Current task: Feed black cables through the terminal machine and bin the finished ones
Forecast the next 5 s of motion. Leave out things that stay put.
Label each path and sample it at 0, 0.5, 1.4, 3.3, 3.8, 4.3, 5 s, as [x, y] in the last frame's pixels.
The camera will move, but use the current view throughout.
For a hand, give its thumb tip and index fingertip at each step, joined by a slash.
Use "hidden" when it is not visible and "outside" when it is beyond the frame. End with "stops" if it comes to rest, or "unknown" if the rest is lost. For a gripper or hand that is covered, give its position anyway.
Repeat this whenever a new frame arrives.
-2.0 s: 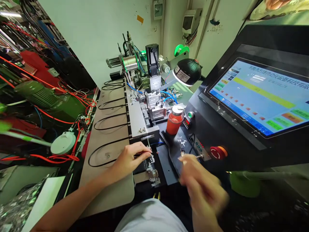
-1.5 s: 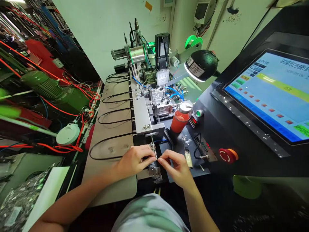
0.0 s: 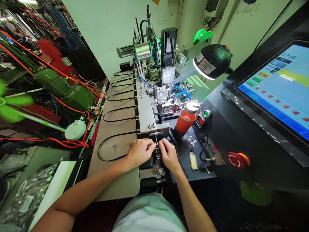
black cable: [98, 152] [93, 147] [95, 151] [99, 133] stops
black cable: hidden hidden hidden hidden [73, 153] [84, 156] [90, 165]
left hand: [154, 145]/[153, 151] [152, 150]/[156, 148] [149, 147]/[148, 148] [81, 161]/[77, 162] [77, 163]/[74, 163] [112, 135]/[113, 136] [159, 162]/[158, 166]
right hand: [159, 142]/[161, 150] [160, 142]/[162, 151] [168, 149]/[161, 150] unknown

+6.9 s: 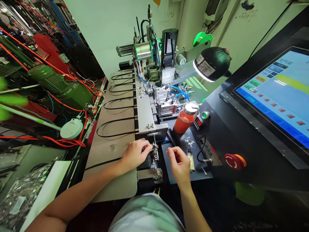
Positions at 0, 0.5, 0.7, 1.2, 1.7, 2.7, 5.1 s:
black cable: [85, 169] [86, 167] [86, 167] [86, 167] [85, 164] hidden [75, 162]
left hand: [151, 146]/[150, 153] [151, 145]/[150, 152] [152, 145]/[150, 152] [150, 151]/[155, 148] [147, 148]/[150, 148] unknown
right hand: [169, 148]/[167, 156] [162, 145]/[163, 153] [158, 143]/[160, 151] [159, 142]/[161, 151] [164, 143]/[161, 148] [191, 168]/[186, 167] unknown

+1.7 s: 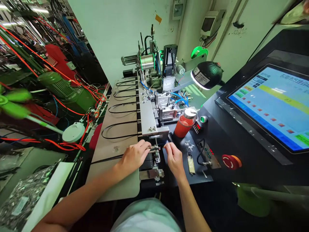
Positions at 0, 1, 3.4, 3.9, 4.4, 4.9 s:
black cable: [92, 162] hidden [88, 156] [100, 143] [105, 154] [102, 150]
right hand: [165, 145]/[163, 150] [191, 166]/[187, 166] unknown

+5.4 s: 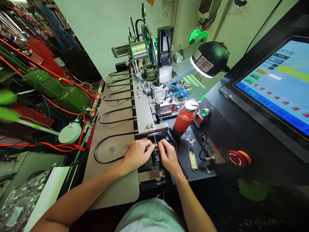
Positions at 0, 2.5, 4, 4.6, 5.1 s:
black cable: [95, 153] [96, 135] stops
black cable: hidden [63, 154] [84, 175] [84, 175] [87, 164]
left hand: [153, 146]/[152, 151] [73, 147]/[79, 146] [152, 146]/[152, 152] [153, 146]/[152, 150] [150, 150]/[156, 147]

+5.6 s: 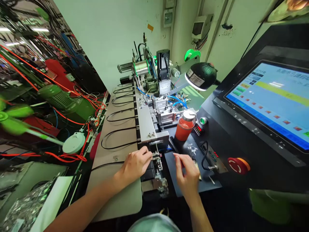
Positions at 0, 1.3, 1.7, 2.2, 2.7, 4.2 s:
black cable: [92, 169] [88, 154] [101, 168] [98, 163] [104, 170] [95, 162]
left hand: [150, 158]/[150, 161] [116, 145]/[121, 141] [159, 162]/[161, 164] [159, 166]/[161, 168] [162, 162]/[162, 168] [154, 159]/[159, 157]
right hand: [178, 159]/[172, 158] [181, 169]/[184, 187] [171, 166]/[168, 167] [164, 166]/[163, 169] [167, 161]/[166, 168] [161, 151]/[163, 161]

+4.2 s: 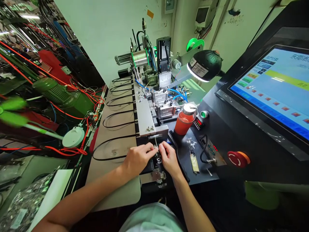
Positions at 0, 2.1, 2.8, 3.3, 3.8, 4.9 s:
black cable: [93, 155] [99, 138] stops
black cable: hidden [64, 156] [91, 164] [86, 180] [88, 177] [90, 166]
left hand: [152, 152]/[158, 150] [72, 150]/[77, 149] [160, 165]/[159, 170] [159, 153]/[158, 159] [153, 148]/[154, 155] [151, 151]/[158, 149]
right hand: [160, 144]/[162, 154] [181, 162]/[179, 157] [162, 165]/[165, 173] [167, 155]/[164, 161] [172, 152]/[170, 158] [165, 145]/[162, 152]

